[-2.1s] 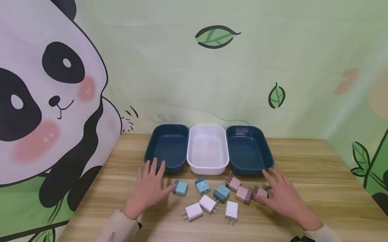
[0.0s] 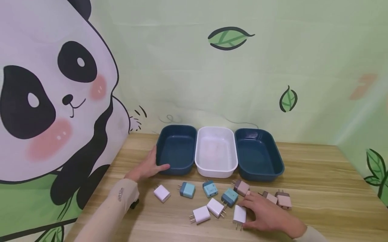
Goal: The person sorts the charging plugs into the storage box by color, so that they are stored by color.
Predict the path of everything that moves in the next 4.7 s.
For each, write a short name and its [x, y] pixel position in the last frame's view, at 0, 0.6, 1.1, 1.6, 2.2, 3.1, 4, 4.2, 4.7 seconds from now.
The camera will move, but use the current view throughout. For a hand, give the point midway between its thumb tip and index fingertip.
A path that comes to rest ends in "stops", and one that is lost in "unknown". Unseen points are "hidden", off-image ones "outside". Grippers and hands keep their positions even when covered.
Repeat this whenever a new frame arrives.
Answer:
white charging plug: [239, 215] [240, 214] [238, 210] [232, 196] [215, 172] [190, 147] [185, 148] stops
right hand: [233, 209] [232, 208] [232, 204] [226, 191] [210, 170] [188, 147] [183, 146] stops

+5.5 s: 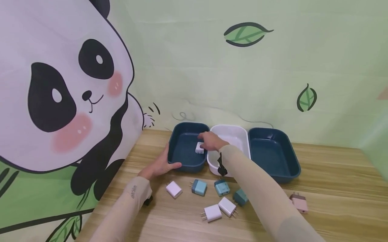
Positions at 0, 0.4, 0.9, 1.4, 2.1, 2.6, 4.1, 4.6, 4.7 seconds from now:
white charging plug: [174, 190] [174, 190] [174, 190] [174, 190] [174, 190] [174, 190] [175, 201] [177, 206] [176, 206]
right hand: [197, 140] [199, 139] [198, 147] [197, 165] [183, 185] [177, 187] [176, 194] [177, 199] [178, 199]

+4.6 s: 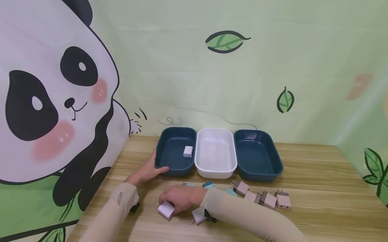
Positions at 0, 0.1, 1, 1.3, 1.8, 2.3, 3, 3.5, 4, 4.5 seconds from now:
white charging plug: [166, 210] [165, 210] [184, 191] [188, 177] [192, 162] [185, 156] [182, 156] [183, 159] stops
right hand: [166, 203] [166, 202] [182, 185] [186, 174] [190, 160] [183, 154] [180, 155] stops

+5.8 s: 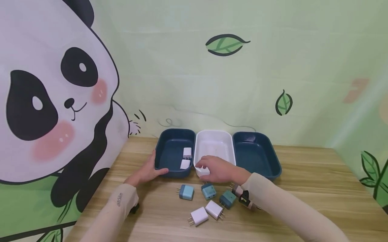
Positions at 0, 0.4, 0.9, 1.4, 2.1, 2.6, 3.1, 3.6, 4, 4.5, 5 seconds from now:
white charging plug: [214, 210] [214, 210] [214, 210] [213, 209] [213, 210] [213, 209] [212, 205] [209, 195] [204, 182] [198, 168] [193, 157]
right hand: [195, 169] [202, 183] [207, 197] [207, 203] [208, 203] [208, 203] [207, 199] [205, 189] [199, 178] [194, 164] [189, 155]

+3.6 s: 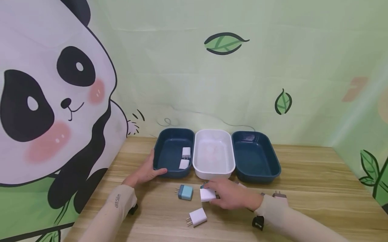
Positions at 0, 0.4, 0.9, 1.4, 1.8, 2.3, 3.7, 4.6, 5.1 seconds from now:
white charging plug: [208, 195] [203, 182] [197, 168] [192, 157] [184, 155] [178, 155] [175, 154] [177, 155] [178, 155]
right hand: [204, 189] [199, 178] [193, 164] [188, 155] [182, 153] [177, 153] [174, 151] [175, 148] [180, 150]

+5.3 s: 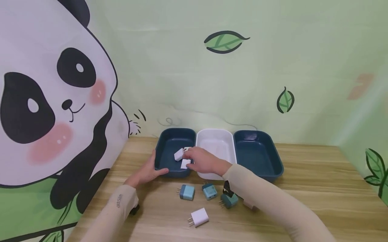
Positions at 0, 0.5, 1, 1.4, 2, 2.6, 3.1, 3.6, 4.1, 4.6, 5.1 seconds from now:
white charging plug: [199, 216] [199, 216] [199, 216] [199, 217] [196, 205] [198, 179] [196, 168] [189, 158] [183, 157] [178, 158] [175, 161]
right hand: [183, 160] [190, 189] [196, 209] [198, 211] [195, 199] [195, 177] [194, 166] [188, 157] [182, 156] [177, 157] [174, 158]

